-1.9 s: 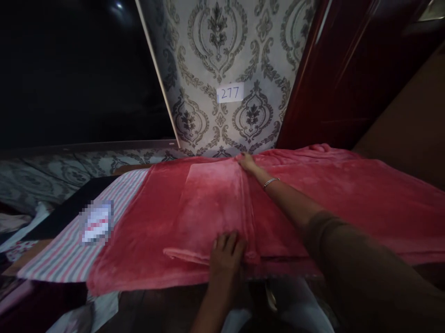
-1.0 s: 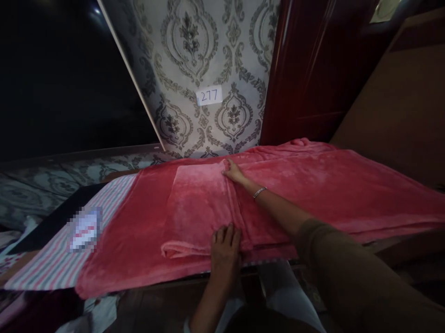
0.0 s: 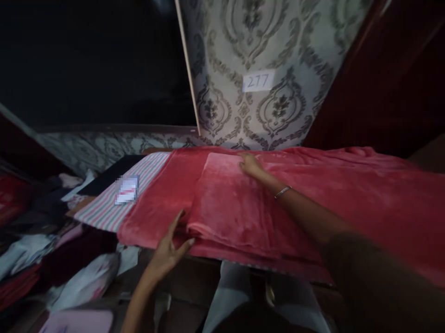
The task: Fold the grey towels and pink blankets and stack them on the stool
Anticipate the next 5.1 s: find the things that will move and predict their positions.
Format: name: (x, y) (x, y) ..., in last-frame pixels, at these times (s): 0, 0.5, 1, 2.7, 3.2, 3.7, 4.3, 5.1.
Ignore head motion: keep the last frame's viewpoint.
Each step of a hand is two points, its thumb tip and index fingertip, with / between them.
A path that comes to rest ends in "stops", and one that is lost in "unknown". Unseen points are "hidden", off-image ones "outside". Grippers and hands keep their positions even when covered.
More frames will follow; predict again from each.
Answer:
pink fleece blanket: (285, 203) (284, 201) (281, 205) (262, 201) (260, 212) (274, 208) (286, 213) (286, 214)
right hand: (240, 164)/(236, 155) (227, 168)/(227, 158) (215, 155)/(216, 154) (181, 161)/(185, 159) (227, 167)/(228, 159) (254, 207)/(250, 195) (257, 213)/(251, 203) (256, 213)/(250, 203)

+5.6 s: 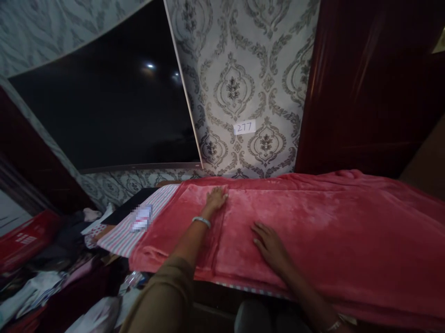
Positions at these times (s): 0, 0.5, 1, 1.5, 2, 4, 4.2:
pink fleece blanket: (275, 236) (275, 234) (275, 232) (266, 231) (266, 231) (257, 218) (260, 216)
right hand: (256, 238)/(250, 228) (259, 242)/(253, 230) (258, 247)/(252, 229) (260, 247)/(254, 230) (257, 240)/(252, 230) outside outside

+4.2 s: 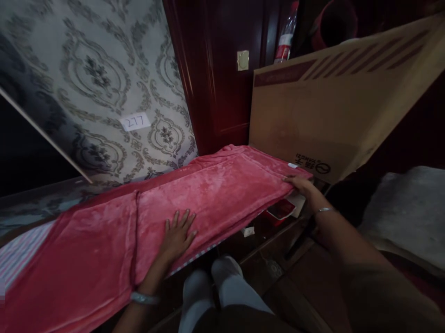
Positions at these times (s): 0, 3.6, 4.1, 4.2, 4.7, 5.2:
pink fleece blanket: (182, 209) (160, 229) (159, 233) (158, 235) (153, 236) (152, 236)
left hand: (193, 230)/(194, 215) (162, 191)/(157, 183) (168, 214)/(153, 203) (167, 225)/(157, 207) (171, 237)/(153, 220) (168, 245)/(161, 226)
right hand: (281, 176)/(281, 177) (232, 241)/(227, 232) (232, 242)/(228, 232) (231, 243)/(227, 233) (232, 244)/(225, 234) (238, 236)/(230, 231)

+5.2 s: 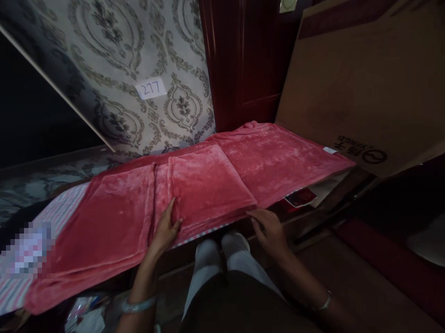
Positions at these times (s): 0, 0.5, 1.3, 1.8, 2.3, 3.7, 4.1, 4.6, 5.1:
left hand: (182, 216)/(175, 197) (173, 204)/(168, 191) (223, 158)/(218, 151) (187, 163)/(180, 159) (184, 170)/(177, 164) (162, 231)/(157, 215) (154, 254)/(149, 227) (140, 244)/(147, 229) (148, 253)/(153, 236)
right hand: (252, 218)/(243, 212) (236, 214)/(230, 197) (233, 216)/(232, 197) (235, 215)/(232, 200) (217, 178)/(214, 166) (213, 174)/(213, 166) (191, 245)/(178, 222) (182, 224)/(173, 221) (177, 237)/(172, 231)

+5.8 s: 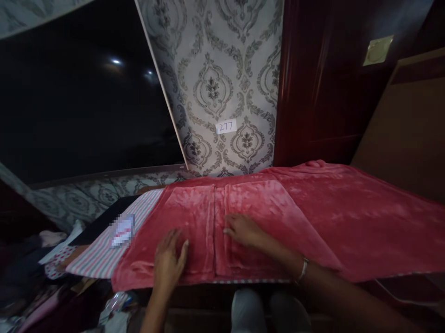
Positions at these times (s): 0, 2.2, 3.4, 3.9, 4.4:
pink fleece blanket: (221, 229) (257, 210) (270, 216) (268, 220) (273, 213)
left hand: (186, 241)/(183, 230) (300, 228)/(303, 225) unknown
right hand: (224, 231)/(222, 219) (289, 196)/(269, 205) (315, 247)/(309, 225) (312, 253)/(316, 227) (343, 251)/(322, 231)

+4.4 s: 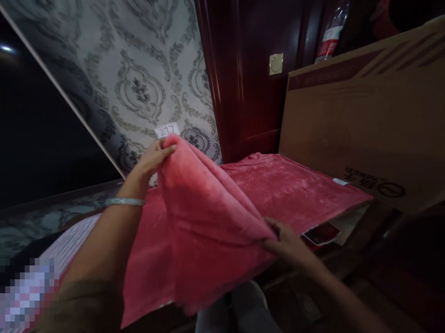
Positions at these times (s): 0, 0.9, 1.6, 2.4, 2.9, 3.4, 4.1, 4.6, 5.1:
pink fleece blanket: (205, 222) (194, 230) (198, 234) stops
left hand: (179, 149)/(175, 147) (136, 250)/(135, 240) (180, 241)/(175, 221) (180, 248)/(175, 230) (187, 215)/(181, 205) (190, 215)/(182, 205) (204, 244)/(203, 228) (171, 258)/(167, 243) (163, 267)/(160, 252)
right hand: (258, 241)/(248, 225) (263, 230)/(246, 225) (218, 232)/(215, 208) (218, 234)/(216, 218) (197, 208)/(197, 198) (224, 195)/(229, 189) (209, 245)/(207, 227) (249, 237)/(245, 221) (251, 238)/(247, 222)

